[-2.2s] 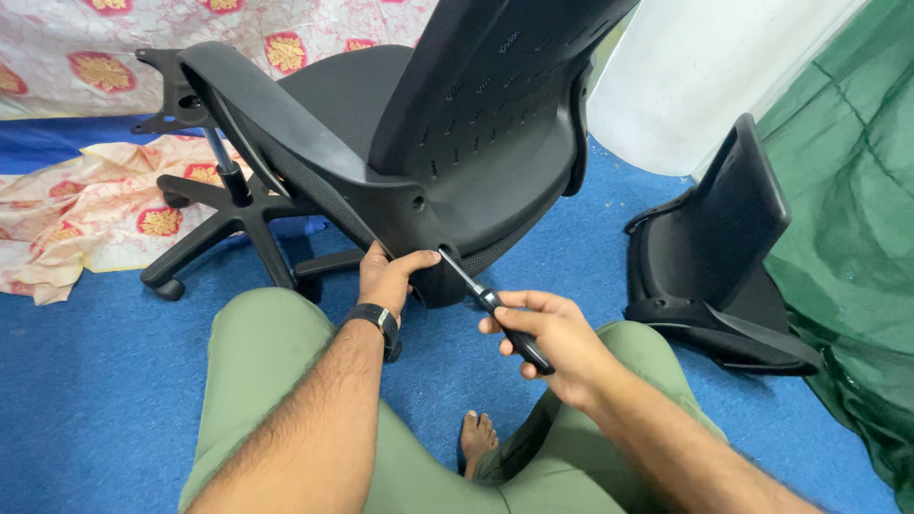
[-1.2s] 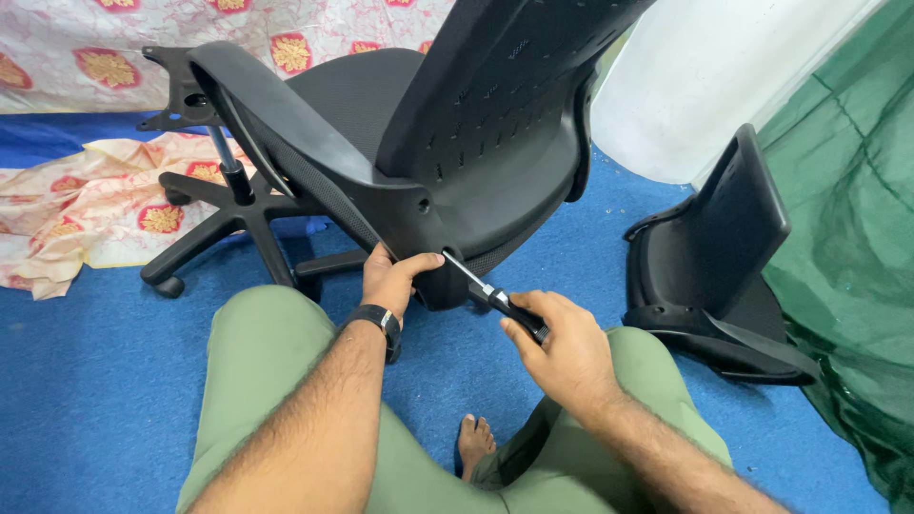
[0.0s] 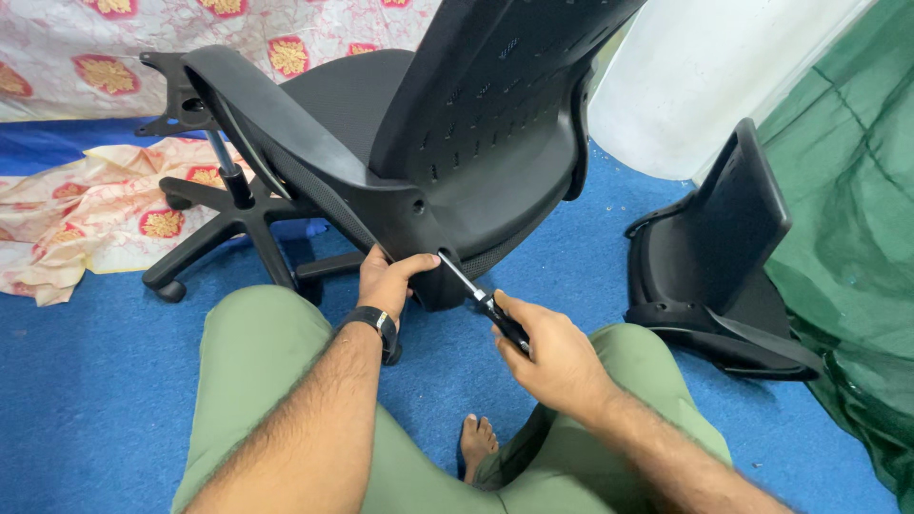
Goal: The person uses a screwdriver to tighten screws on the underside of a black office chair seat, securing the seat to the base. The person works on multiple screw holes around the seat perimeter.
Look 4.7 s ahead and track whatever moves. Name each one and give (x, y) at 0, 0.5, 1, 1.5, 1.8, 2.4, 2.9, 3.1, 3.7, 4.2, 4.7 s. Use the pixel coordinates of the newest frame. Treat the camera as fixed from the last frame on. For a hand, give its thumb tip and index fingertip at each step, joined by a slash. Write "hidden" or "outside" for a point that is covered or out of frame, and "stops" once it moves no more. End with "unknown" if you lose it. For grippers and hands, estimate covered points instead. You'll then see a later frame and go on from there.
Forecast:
right hand: (499, 338)/(496, 296) (505, 307)/(492, 303) (510, 307)/(504, 293) (503, 319)/(503, 299) (509, 302)/(497, 301) (495, 318)/(494, 312) (495, 324)/(499, 291) (490, 306)/(508, 311) (488, 304)/(489, 338) (497, 313)/(506, 293) (490, 307)/(512, 323)

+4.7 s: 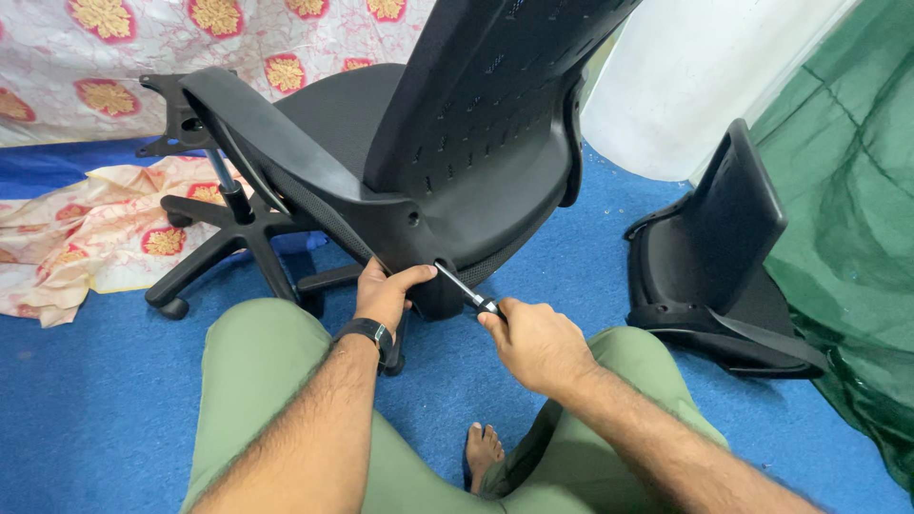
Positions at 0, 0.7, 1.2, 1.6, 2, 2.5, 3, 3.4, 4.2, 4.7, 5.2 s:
black-handled screwdriver: (490, 310) (493, 306) (487, 316) (485, 314) (484, 327) (483, 315) (475, 313) (477, 327) (473, 326) (472, 328) (539, 302)
black office chair with perforated back: (431, 164) (428, 165) (426, 167) (429, 166) (431, 162) (432, 156) (427, 158) (427, 157) (429, 156) (432, 154) (441, 142)
left hand: (431, 269)/(416, 255) (429, 269)/(404, 244) (429, 269)/(403, 244) (430, 265)/(403, 244) (426, 265)/(400, 245) (424, 263)/(399, 239) (424, 264)/(393, 239) (422, 265)/(391, 240) (419, 263)/(388, 239) (402, 263)/(371, 235) (335, 219)/(314, 227)
right hand: (484, 317)/(507, 331) (494, 321)/(503, 303) (484, 325)/(493, 308) (480, 325)/(504, 333) (473, 314)/(484, 348) (474, 325)/(491, 333) (463, 315)/(488, 333) (461, 310)/(476, 341) (467, 298)/(466, 336) (463, 337)/(477, 351) (523, 308)/(523, 313)

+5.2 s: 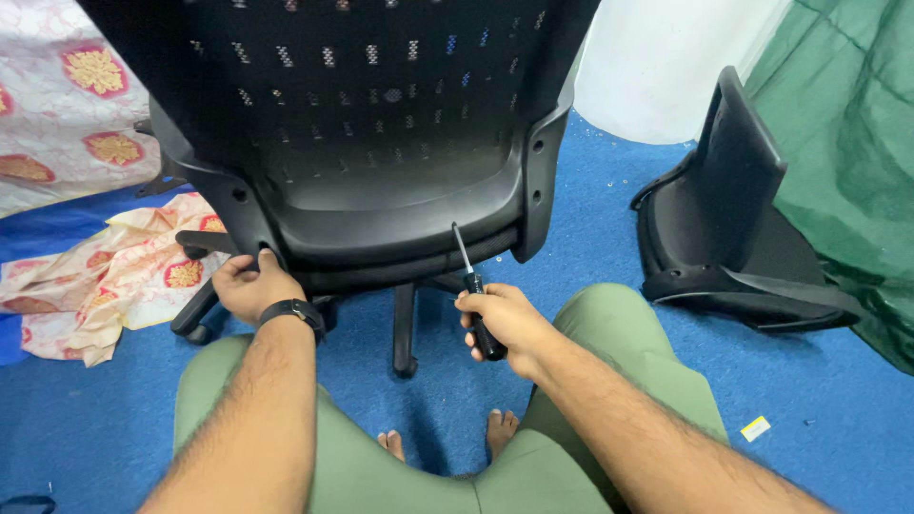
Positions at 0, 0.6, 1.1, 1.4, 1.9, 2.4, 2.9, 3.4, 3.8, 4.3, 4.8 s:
black-handled screwdriver: (476, 293) (501, 292) (497, 274) (494, 297) (533, 361) (634, 355) (645, 383) (592, 398) (592, 384) (574, 375) (574, 379)
black office chair with perforated back: (374, 150) (343, 148) (335, 149) (328, 155) (317, 159) (401, 316) stops
small metal screw: hidden hidden hidden hidden hidden (556, 379) (556, 379) (556, 379) (576, 366) (579, 370) (582, 375)
left hand: (273, 246)/(254, 258) (432, 236)/(439, 247) (422, 236)/(431, 241) (423, 237)/(426, 237) (403, 245)/(403, 240) (436, 328)/(438, 330) (516, 382)/(513, 384) (527, 402)/(526, 400) (527, 407)/(528, 405) (530, 412)/(529, 412) (526, 333)/(531, 343)
right hand: (460, 301)/(462, 306) (488, 293)/(487, 307) (498, 258)/(479, 270) (480, 300)/(481, 307) (540, 386)/(534, 380) (616, 368)/(618, 367) (619, 389)/(628, 398) (576, 407)/(577, 406) (575, 388)/(582, 388) (561, 387)/(566, 388) (552, 380)/(558, 387)

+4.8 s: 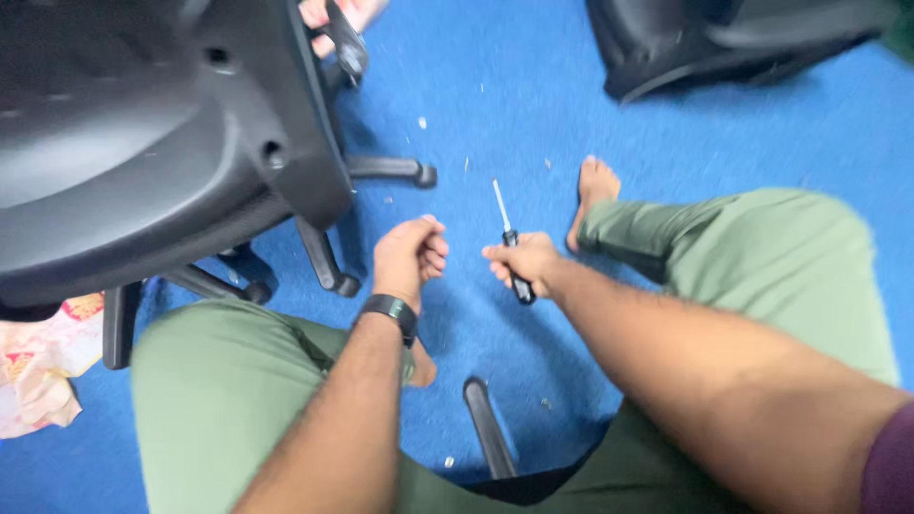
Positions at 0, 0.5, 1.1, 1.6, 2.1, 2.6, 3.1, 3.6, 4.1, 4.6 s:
black-handled screwdriver: (511, 243) (504, 264) (478, 239) (325, 108) (328, 102) (333, 95) (303, 116) (319, 93) (339, 88) (326, 99)
black office chair with perforated back: (114, 121) outside outside outside outside outside outside outside outside outside
small metal screw: (502, 276) (478, 381) (368, 411) (122, 175) (134, 154) hidden hidden hidden hidden hidden
left hand: (427, 217)/(439, 227) (113, 163)/(182, 148) (174, 201)/(190, 185) (161, 192)/(188, 152) (213, 220)/(196, 155) (228, 233)/(214, 176) (222, 218)/(216, 198) (217, 219)/(209, 192) (237, 220)/(227, 182) (241, 217)/(227, 196)
right hand: (485, 252)/(494, 258) (472, 300)/(478, 286) (419, 275)/(424, 266) (277, 155)/(288, 143) (284, 140)/(294, 124) (312, 144)/(321, 135) (293, 129)/(312, 122) (299, 127)/(304, 114) (300, 120)/(313, 116) (302, 124)/(313, 111)

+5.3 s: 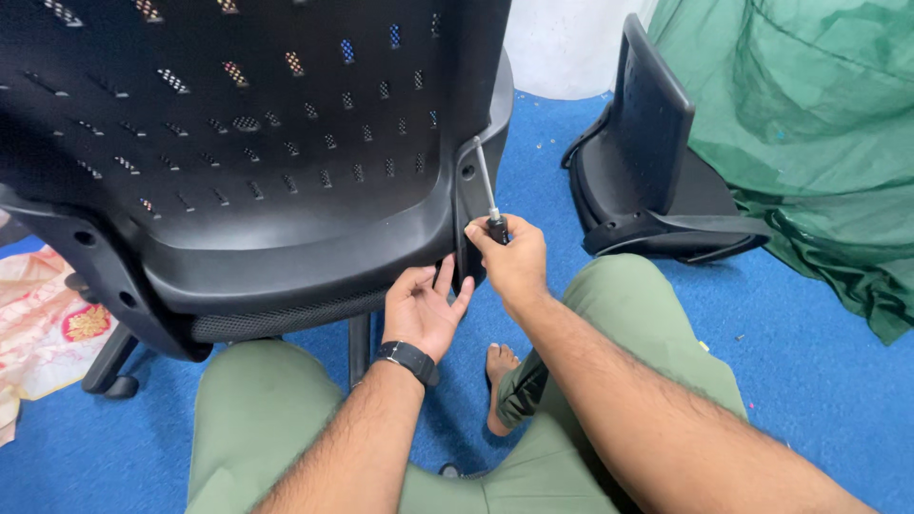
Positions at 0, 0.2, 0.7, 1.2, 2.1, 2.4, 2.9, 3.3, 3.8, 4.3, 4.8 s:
black-handled screwdriver: (494, 218) (493, 219) (501, 218) (503, 233) (497, 228) (485, 237) (478, 235) (478, 234) (482, 231) (482, 227) (501, 236)
small metal screw: hidden hidden (470, 227) (471, 237) (497, 240) (491, 239) hidden hidden hidden hidden (471, 237)
left hand: (429, 268)/(422, 270) (430, 265)/(427, 263) (436, 262)/(426, 268) (430, 257)/(434, 253) (438, 264)/(439, 257) (436, 275)/(436, 275) (433, 277)/(441, 264) stops
right hand: (469, 229)/(473, 230) (470, 227)/(478, 226) (472, 228)/(478, 230) (474, 236)/(471, 236) (475, 245)/(475, 242) (471, 249)/(475, 243) (468, 240)/(470, 237) (466, 238)/(471, 232) (466, 235)/(469, 230) (468, 239)/(473, 236) (471, 243)/(475, 246)

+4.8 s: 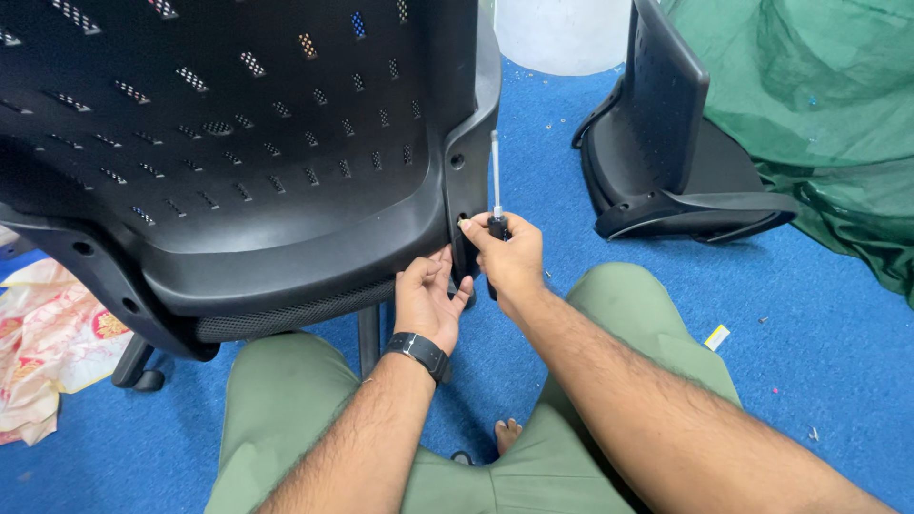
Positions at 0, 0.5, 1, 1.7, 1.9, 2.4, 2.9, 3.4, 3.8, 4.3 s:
black-handled screwdriver: (497, 218) (476, 227) (485, 220) (491, 237) (474, 264) (472, 283) (466, 286) (464, 289) (465, 285) (460, 281)
black office chair with perforated back: (267, 168) (259, 179) (258, 174) (250, 165) (243, 161) (232, 150) stops
small metal screw: (463, 220) hidden hidden (438, 214) (438, 214) (438, 214) (438, 214) (438, 214) (430, 212) (429, 211)
left hand: (435, 261)/(441, 248) (432, 248)/(437, 245) (439, 248)/(431, 252) (445, 243)/(425, 240) (446, 235)/(415, 225) (439, 232)/(406, 218) (443, 228)/(415, 216) (438, 224)/(411, 215) (435, 216)/(420, 219) (440, 225)/(419, 216)
right hand: (466, 225)/(470, 229) (460, 234)/(461, 226) (458, 226)/(464, 225) (468, 241)/(475, 231) (465, 265)/(464, 253) (460, 292)/(459, 274) (459, 272)/(456, 274) (460, 273)/(451, 285) (460, 273)/(453, 283) (461, 264)/(467, 274)

